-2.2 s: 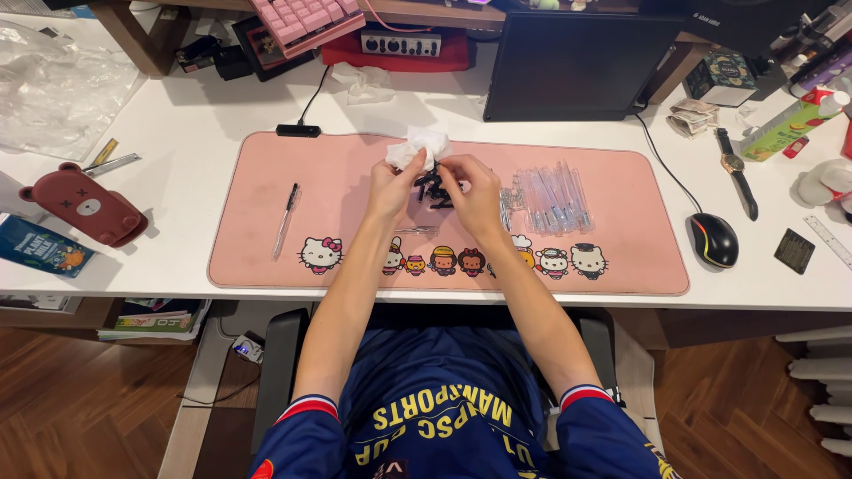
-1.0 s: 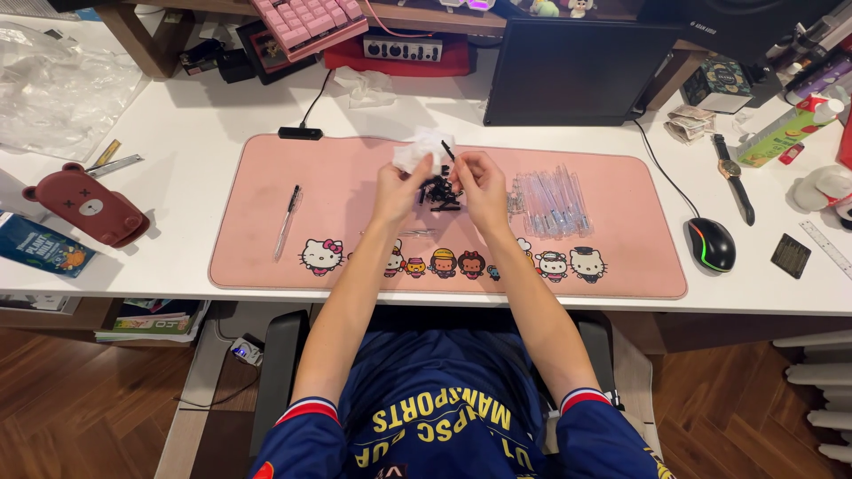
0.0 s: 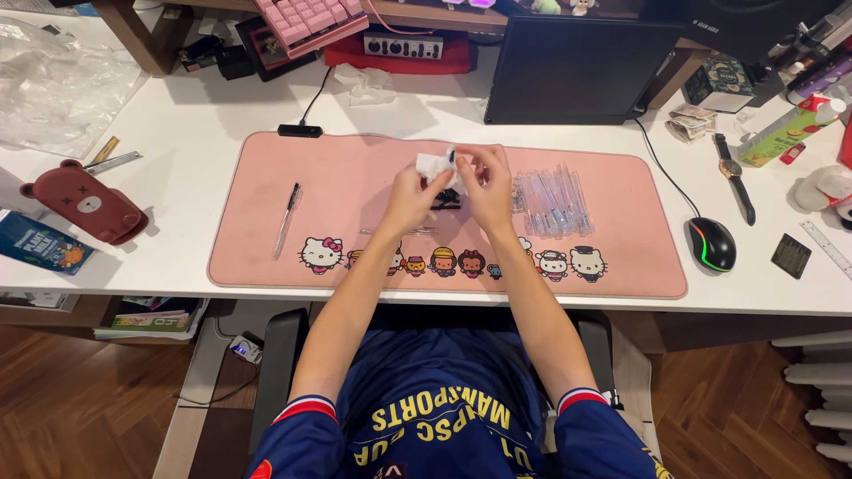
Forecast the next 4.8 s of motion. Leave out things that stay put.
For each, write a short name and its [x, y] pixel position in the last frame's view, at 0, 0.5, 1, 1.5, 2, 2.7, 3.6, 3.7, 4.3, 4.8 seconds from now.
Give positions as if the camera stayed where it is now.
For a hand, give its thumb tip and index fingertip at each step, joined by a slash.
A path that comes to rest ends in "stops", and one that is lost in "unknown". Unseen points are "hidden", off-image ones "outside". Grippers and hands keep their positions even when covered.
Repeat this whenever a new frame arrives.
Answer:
crumpled white tissue: [435, 166] [442, 174] [446, 177] [444, 177] [445, 177] [443, 177] [441, 175] [438, 172] [379, 133] [340, 137]
left hand: [453, 173]/[445, 174] [460, 187]/[456, 183] [458, 190]/[454, 179] [459, 192]/[456, 178] [459, 189]/[458, 182] [457, 189]/[455, 180] [458, 188]/[455, 180] [457, 185]/[454, 179] [389, 145]/[375, 143] [338, 150]/[303, 120]
right hand: [460, 157]/[458, 151] [459, 158]/[460, 156] [463, 156]/[464, 157] [458, 162]/[463, 161] [460, 156]/[457, 157] [457, 162]/[461, 161] [459, 160]/[458, 158] [463, 156]/[460, 155] [495, 144]/[484, 146] [470, 154]/[466, 154]

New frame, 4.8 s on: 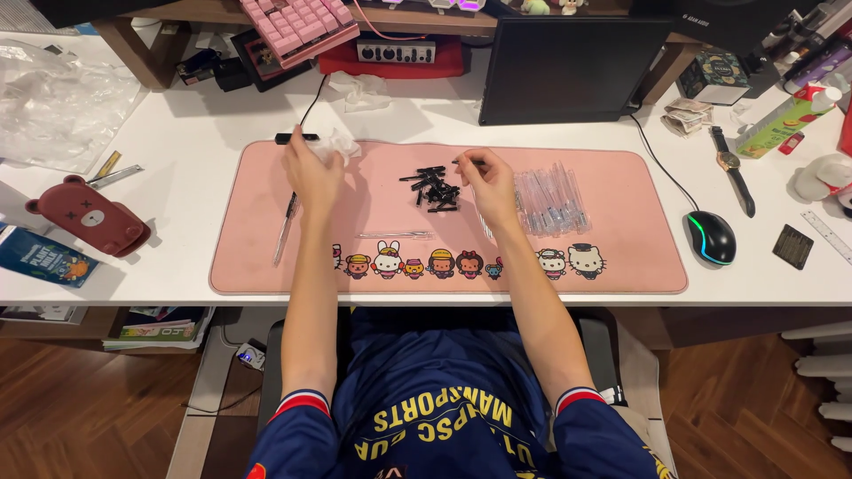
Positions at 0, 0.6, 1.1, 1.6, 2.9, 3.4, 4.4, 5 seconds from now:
black pen cap: [459, 161] [452, 162] [455, 156] [476, 133] [474, 152] [470, 153] [455, 163] [456, 166]
clear plastic pen: [394, 234] [394, 234] [398, 236] [408, 153] [431, 174] [429, 174] [431, 177] [433, 188]
left hand: [333, 157]/[298, 128] [400, 230]/[394, 215] [401, 241]/[398, 235] [415, 162]/[416, 156] [423, 184]/[424, 180] [423, 184]/[424, 180] [425, 184]/[426, 182] [432, 196]/[438, 195]
right hand: [463, 156]/[459, 155] [461, 157]/[459, 155] [469, 153]/[469, 153] [494, 133]/[491, 125] [489, 143]/[492, 138] [485, 145]/[489, 139] [463, 159]/[464, 153] [465, 155]/[465, 148]

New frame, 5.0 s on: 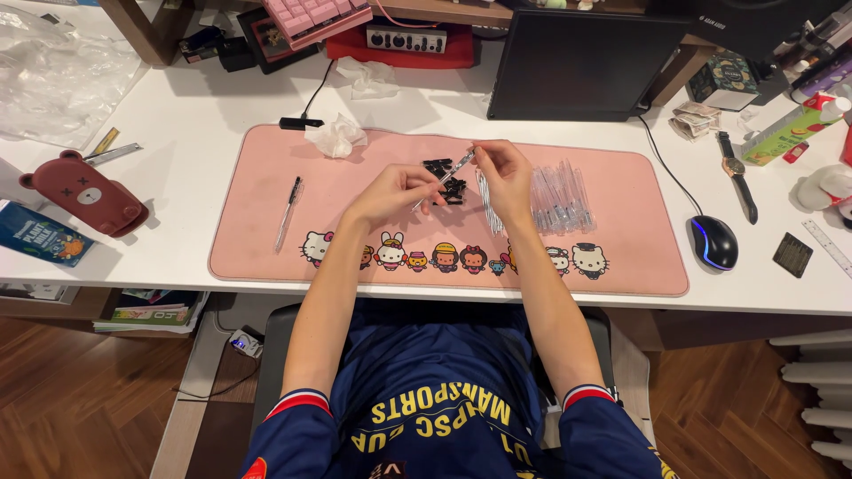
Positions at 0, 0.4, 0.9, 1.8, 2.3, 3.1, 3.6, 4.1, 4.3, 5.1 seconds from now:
black pen cap: [465, 160] [461, 155] [460, 152] [476, 143] [470, 146] [481, 146] [454, 151] [434, 171] [377, 175] [168, 181]
clear plastic pen: [442, 181] [441, 177] [441, 179] [451, 167] [447, 170] [454, 167] [425, 147] [412, 143] [375, 139] [207, 164]
left hand: [439, 189]/[445, 189] [436, 186]/[440, 186] [442, 189]/[445, 186] [439, 187]/[443, 179] [438, 187]/[440, 178] [438, 191]/[444, 178] [410, 146]/[410, 140] [416, 145]/[425, 143] [375, 146]/[383, 141] [206, 167]/[172, 154]
right hand: [475, 149]/[474, 142] [469, 154]/[468, 141] [451, 169]/[465, 135] [459, 157]/[481, 130] [460, 160]/[476, 134] [464, 157]/[486, 131] [469, 153]/[475, 150] [434, 189]/[438, 173] [443, 189]/[444, 170] [448, 179]/[450, 167]

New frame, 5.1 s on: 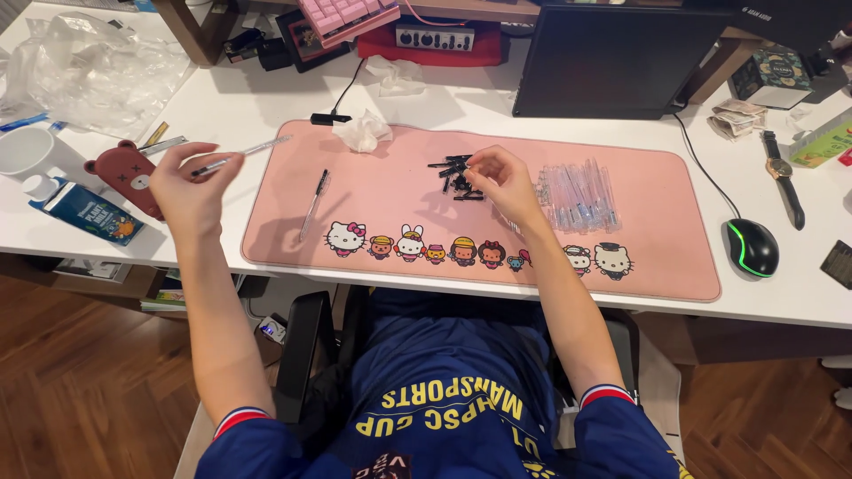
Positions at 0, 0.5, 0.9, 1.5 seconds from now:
black pen cap: [206, 169] [264, 174] [302, 178] [329, 179]
clear plastic pen: [241, 154] [217, 176] [294, 200] hidden
left hand: [239, 157]/[210, 144] [190, 156]/[181, 158] [299, 186]/[291, 179] [335, 196]/[325, 194]
right hand: [467, 174]/[469, 161] [472, 169]/[469, 164] [482, 157]/[468, 162] [484, 156]/[468, 163]

